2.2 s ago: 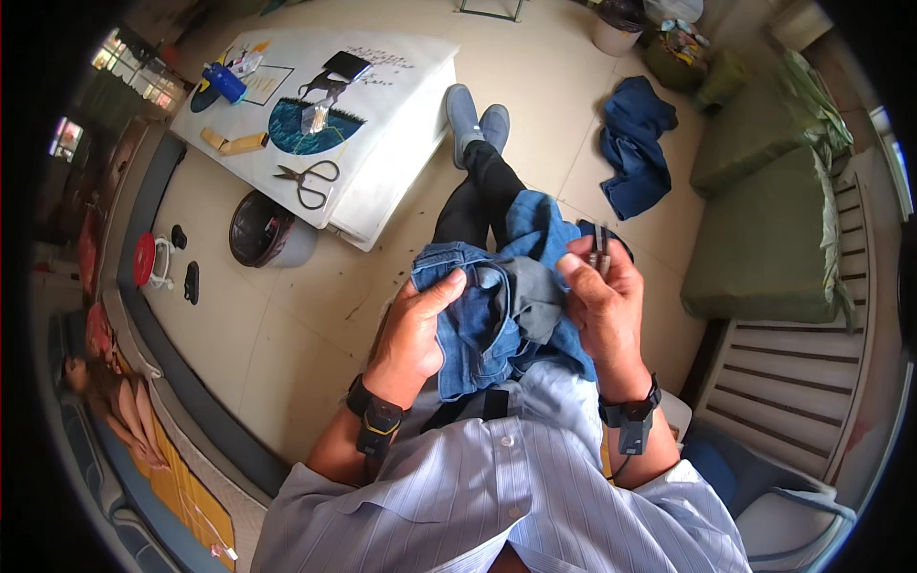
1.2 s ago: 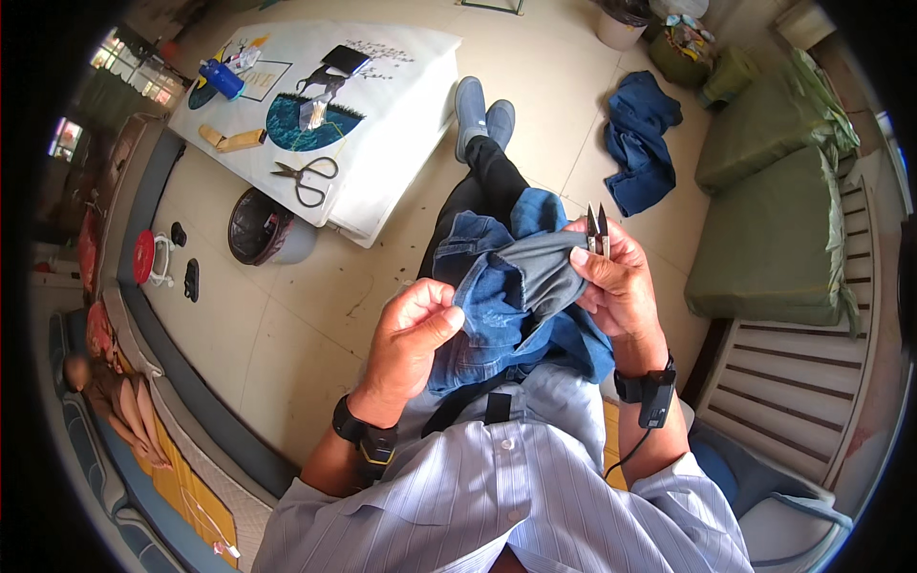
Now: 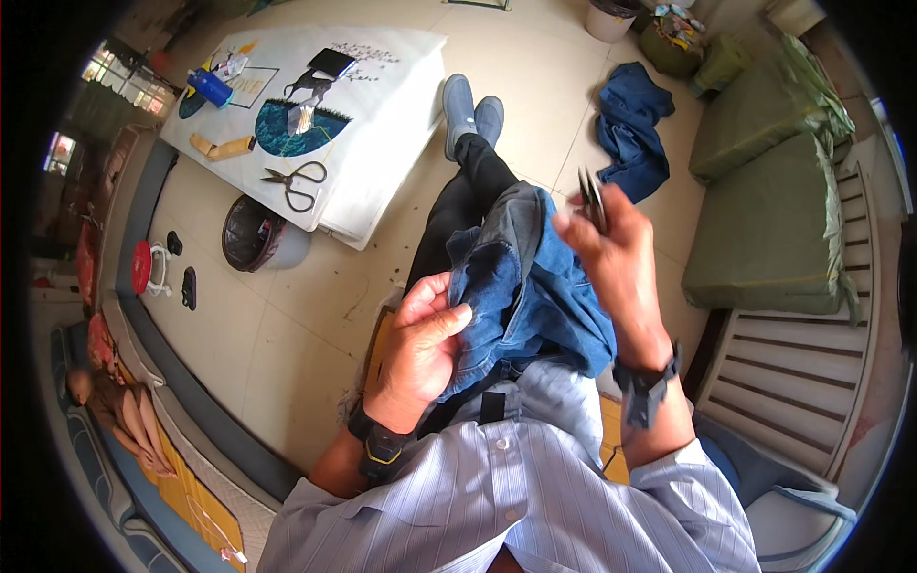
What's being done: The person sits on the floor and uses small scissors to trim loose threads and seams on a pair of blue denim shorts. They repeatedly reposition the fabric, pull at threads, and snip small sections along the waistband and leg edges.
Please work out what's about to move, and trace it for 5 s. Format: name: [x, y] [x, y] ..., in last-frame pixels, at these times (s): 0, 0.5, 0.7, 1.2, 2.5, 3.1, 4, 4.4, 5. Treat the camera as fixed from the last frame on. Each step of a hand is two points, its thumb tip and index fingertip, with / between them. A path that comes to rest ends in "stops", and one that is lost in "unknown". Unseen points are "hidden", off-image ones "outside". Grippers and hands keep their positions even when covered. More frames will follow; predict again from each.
blue denim jeans: [523, 294] [534, 281] [532, 287] [538, 277] [526, 286] [522, 291] [531, 298] [530, 288] [532, 279]
small thread snips: [593, 201] [557, 309] [584, 311] [595, 282] [585, 281] [580, 280] [596, 281] [609, 286] [584, 284]
left hand: [467, 308]/[471, 275] [497, 325]/[492, 284] [472, 317]/[465, 276] [511, 364]/[512, 346] [432, 264]/[441, 245] [423, 262]/[427, 254] [517, 283]/[522, 280] [510, 344]/[521, 324] [500, 322]/[511, 295]
right hand: [553, 224]/[569, 217] [535, 325]/[546, 301] [551, 328]/[563, 297] [573, 301]/[574, 280] [578, 299]/[563, 290] [578, 301]/[560, 287] [587, 322]/[558, 276] [587, 328]/[574, 279] [550, 315]/[555, 286]

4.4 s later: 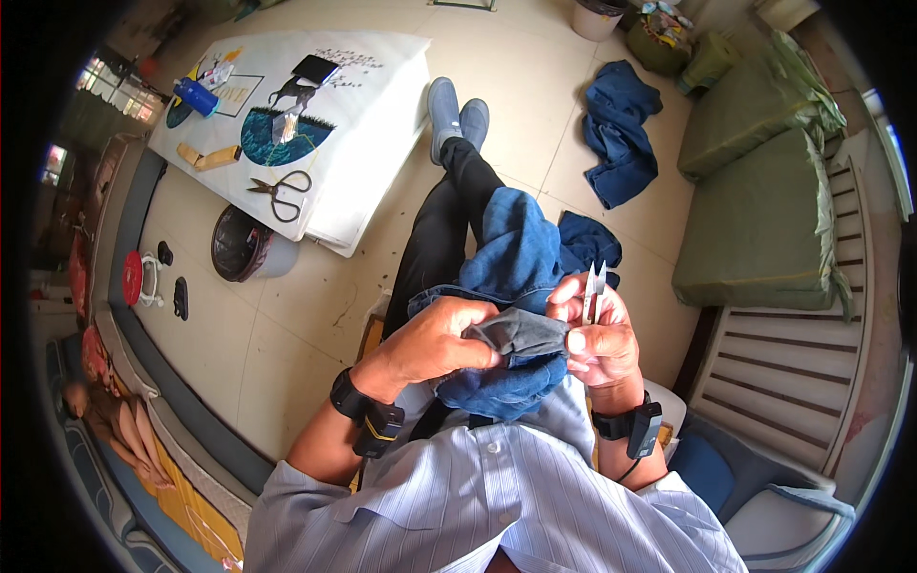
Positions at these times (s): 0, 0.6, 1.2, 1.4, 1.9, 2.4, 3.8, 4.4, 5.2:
blue denim jeans: [513, 298] [516, 289] [516, 279] [509, 278] [512, 285] [519, 288] stops
small thread snips: [593, 294] [568, 291] [544, 294] [537, 293] [558, 318] [539, 334] [527, 352] [527, 352] [538, 348]
left hand: [495, 355]/[506, 334] [483, 334]/[494, 305] [485, 343]/[482, 287] [501, 353]/[497, 312] [496, 344]/[500, 333] [494, 338]/[497, 331] [505, 337]/[508, 324] stops
right hand: [572, 338]/[558, 288] [535, 323]/[539, 295] [522, 317]/[518, 301] [517, 314]/[510, 301] [522, 353]/[524, 317] [551, 344]/[529, 337] [545, 368]/[534, 341] [542, 367]/[532, 343] [552, 366]/[551, 338]

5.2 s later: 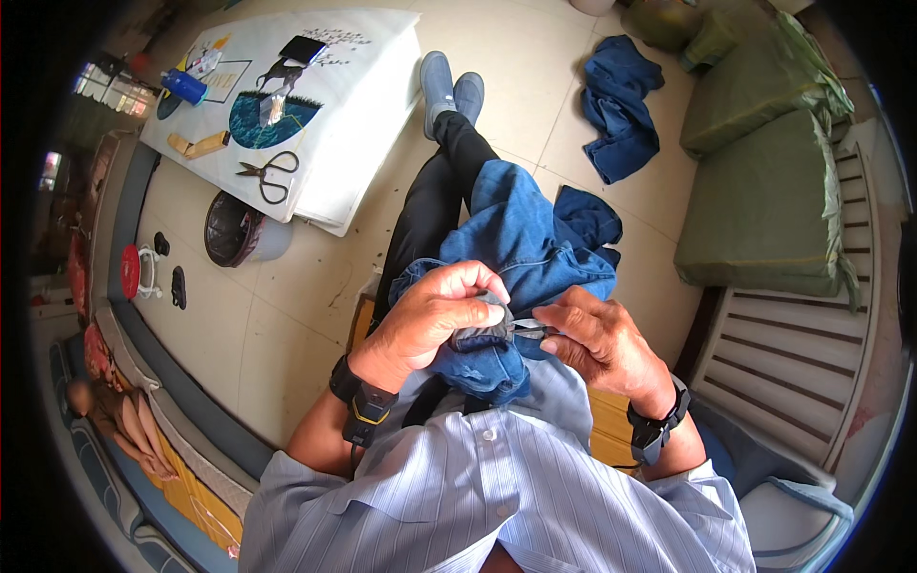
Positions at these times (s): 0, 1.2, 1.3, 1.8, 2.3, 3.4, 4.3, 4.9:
blue denim jeans: [516, 265] [515, 265] [517, 265] [516, 266] [515, 267] [505, 279] [518, 272] [532, 283]
small thread snips: [530, 328] [535, 332] [534, 333] [524, 332] [537, 325] [552, 299] hidden hidden
left hand: [495, 312]/[502, 301] [496, 306]/[502, 297] [496, 306]/[502, 296] [498, 305]/[504, 295] [496, 308]/[502, 296] [451, 298]/[455, 267] [499, 289]/[499, 288] [510, 294]/[512, 293]
right hand: [545, 348]/[543, 318] [548, 351]/[546, 324] [547, 353]/[545, 326] [548, 349]/[541, 326] [553, 340]/[552, 315] [522, 327]/[525, 315] [520, 354]/[508, 333] [546, 392]/[531, 381]

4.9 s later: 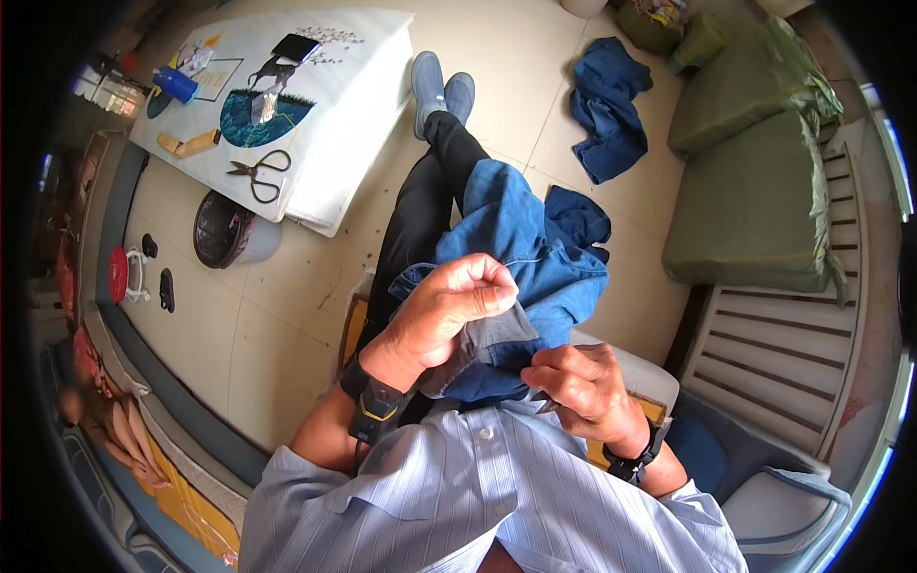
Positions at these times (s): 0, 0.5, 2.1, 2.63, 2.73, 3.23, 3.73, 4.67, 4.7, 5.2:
blue denim jeans: [530, 279] [508, 272] [442, 269] [459, 267] [458, 267] [438, 271] [451, 266] [461, 256] [460, 258] [449, 271]
small thread snips: hidden [584, 279] [536, 289] [526, 298] [534, 292] [527, 289] [515, 283] [541, 258] [541, 250] [513, 265]
left hand: [509, 291]/[510, 290] [446, 297]/[477, 266] [293, 275]/[276, 271] [392, 312]/[374, 310] [387, 327]/[371, 329] [358, 271]/[358, 260] [442, 329]/[420, 296] [404, 265]/[421, 210] [400, 270]/[430, 218] [379, 271]/[374, 211]
right hand: [545, 387]/[531, 377] [548, 298]/[542, 288] [527, 298]/[525, 288] [519, 304]/[523, 296] [521, 300]/[524, 294] [448, 280]/[442, 267] [477, 291]/[477, 290] [506, 266]/[505, 265] [507, 258]/[506, 254] [508, 278]/[502, 265]

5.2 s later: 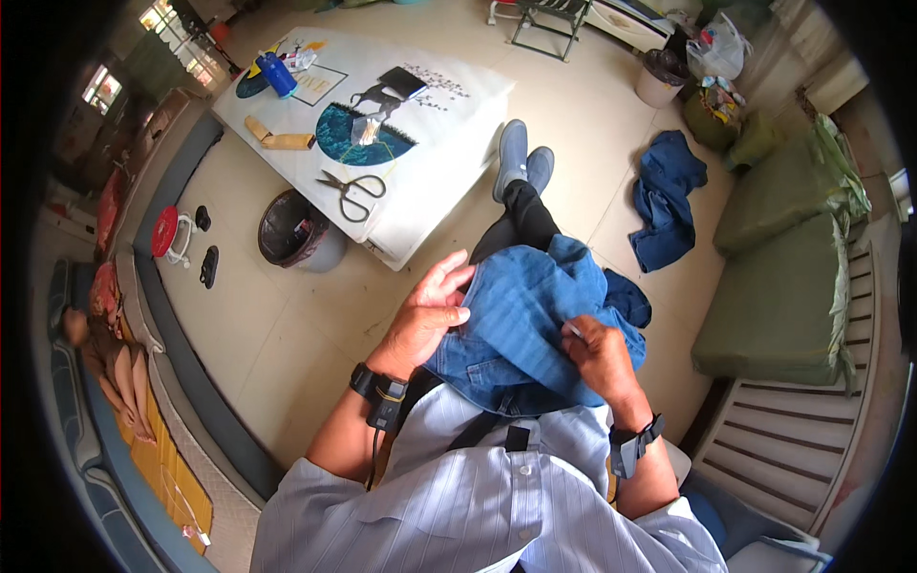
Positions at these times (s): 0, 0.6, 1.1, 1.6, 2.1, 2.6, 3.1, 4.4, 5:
blue denim jeans: [523, 327] [549, 326] [545, 328] [562, 324] [561, 323] [532, 328] [547, 324] [562, 326] [568, 324]
small thread snips: [576, 332] [641, 237] [648, 292] [648, 318] [630, 341] [622, 350] [610, 362] [577, 382] [572, 391]
left hand: [465, 313]/[467, 259] [458, 346]/[466, 319] [450, 342]/[454, 304] [513, 332]/[511, 303] [511, 314]/[502, 307] [454, 323]/[450, 315] [508, 347]/[519, 314] [531, 381]/[538, 332] [538, 379]/[544, 332]
right hand: [570, 343]/[566, 331] [640, 239]/[642, 236] [635, 296]/[633, 286] [634, 313]/[635, 307] [612, 348]/[613, 338] [603, 329]/[597, 314] [584, 354]/[586, 348] [572, 403]/[579, 376] [564, 410]/[572, 388]

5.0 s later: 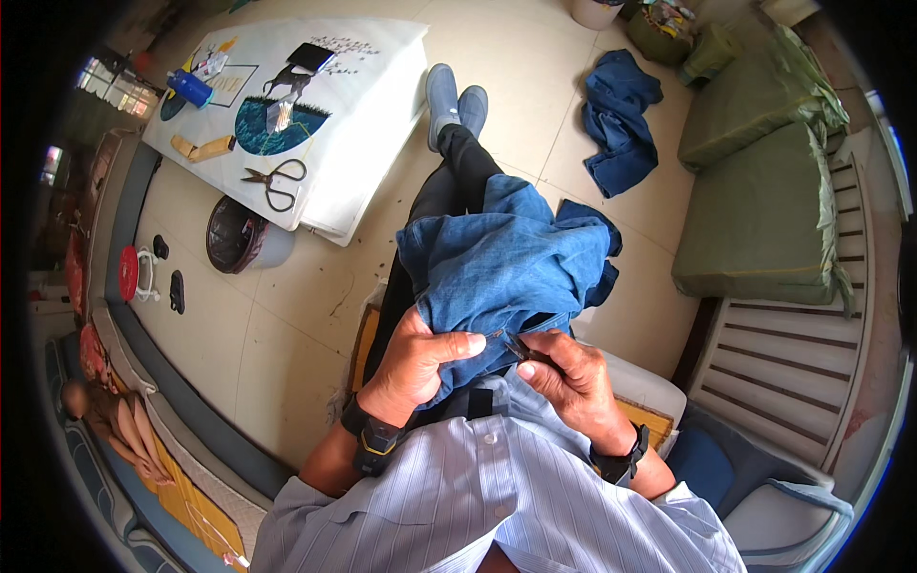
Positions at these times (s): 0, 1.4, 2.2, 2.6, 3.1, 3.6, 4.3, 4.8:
blue denim jeans: [504, 275] [505, 274] [505, 275] [505, 275] [503, 274] [497, 282] [492, 280] [523, 283]
small thread snips: [523, 350] [518, 349] [519, 345] [521, 344] [532, 337] [651, 312] [609, 290] [767, 243]
left hand: [478, 344]/[482, 287] [480, 347]/[482, 288] [480, 345]/[486, 291] [481, 346]/[487, 291] [481, 344]/[487, 287] [437, 292]/[441, 259] [401, 325]/[388, 317] [390, 325]/[394, 303]
right hand: [517, 373]/[522, 347] [515, 371]/[524, 346] [514, 364]/[522, 344] [516, 363]/[524, 343] [507, 352]/[526, 326] [629, 314]/[631, 308] [590, 297]/[596, 284] [741, 243]/[744, 233]

